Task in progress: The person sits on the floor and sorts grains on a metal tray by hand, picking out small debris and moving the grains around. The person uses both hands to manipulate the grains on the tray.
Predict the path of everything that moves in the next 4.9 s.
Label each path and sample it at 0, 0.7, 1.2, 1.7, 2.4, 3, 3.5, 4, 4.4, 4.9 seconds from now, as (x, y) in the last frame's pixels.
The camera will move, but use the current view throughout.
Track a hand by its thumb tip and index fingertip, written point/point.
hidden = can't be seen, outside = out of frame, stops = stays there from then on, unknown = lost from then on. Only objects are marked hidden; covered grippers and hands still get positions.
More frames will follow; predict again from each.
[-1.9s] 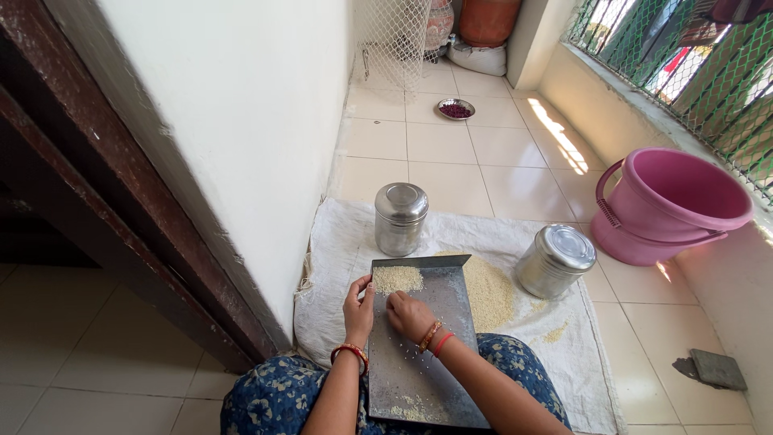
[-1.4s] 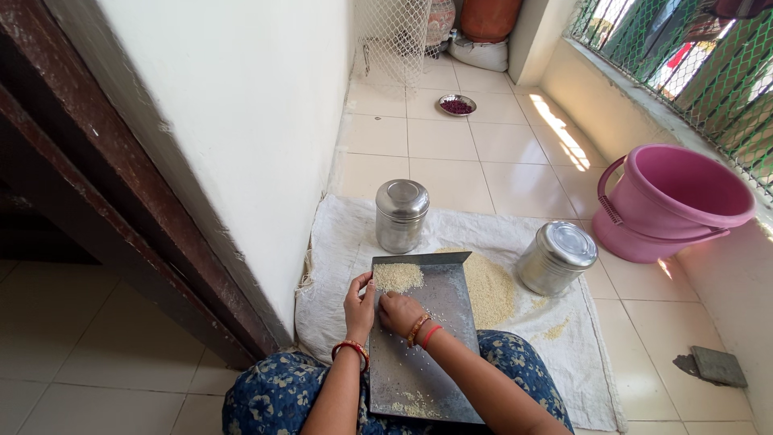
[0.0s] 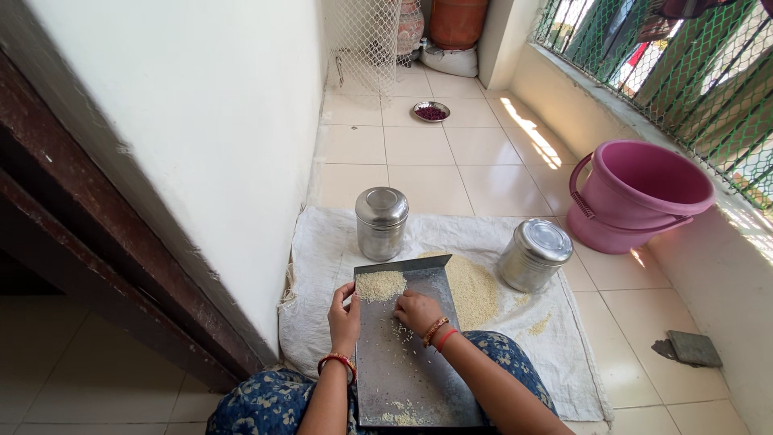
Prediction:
right hand: (396, 313)/(401, 312) (404, 312)/(409, 311) (453, 287)/(457, 277) (395, 327)/(401, 326) (441, 288)/(447, 288) (399, 328)/(401, 326) (396, 321)/(401, 319) (399, 329)/(402, 326) (415, 314)/(418, 312) (408, 326)/(412, 324)

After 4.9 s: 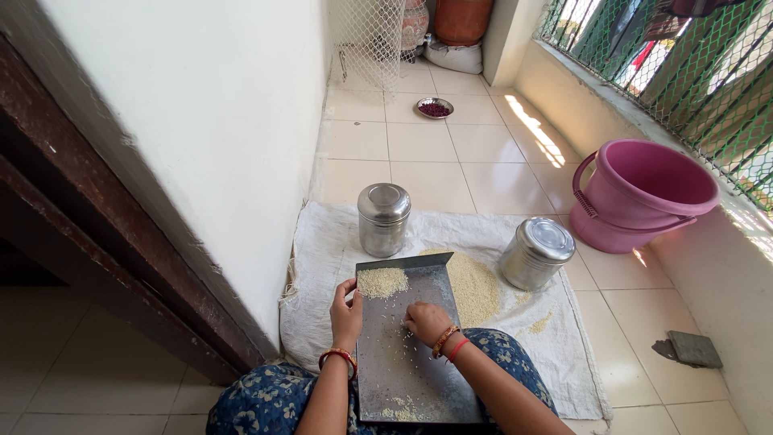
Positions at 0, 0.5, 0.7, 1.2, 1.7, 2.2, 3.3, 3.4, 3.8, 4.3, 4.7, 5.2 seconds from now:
right hand: (408, 323)/(411, 321) (409, 317)/(413, 318) (449, 295)/(449, 295) (400, 323)/(407, 323) (404, 329)/(408, 325) (464, 298)/(460, 293) (414, 337)/(417, 335) (411, 336)/(416, 334) (416, 330)/(420, 326) (396, 346)/(396, 344) (391, 345)/(393, 342) (468, 305)/(470, 295)

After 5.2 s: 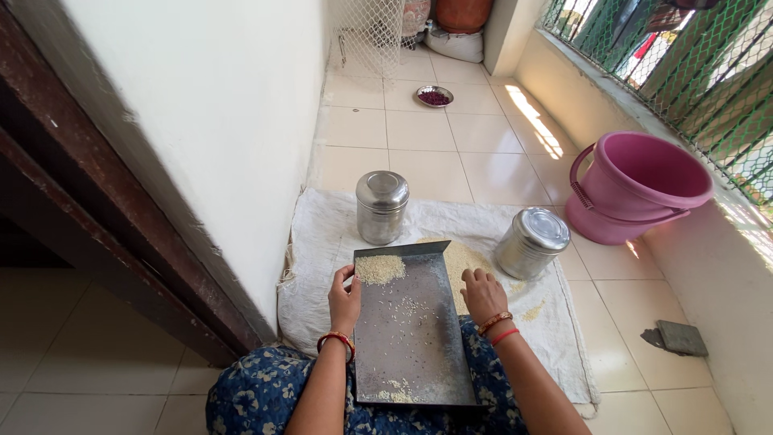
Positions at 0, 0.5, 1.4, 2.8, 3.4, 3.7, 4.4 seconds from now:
right hand: (465, 292)/(467, 282) (397, 345)/(401, 340) (401, 342)/(405, 339) (399, 323)/(402, 320) (406, 313)/(408, 311) (408, 330)/(412, 327) (411, 337)/(414, 336)

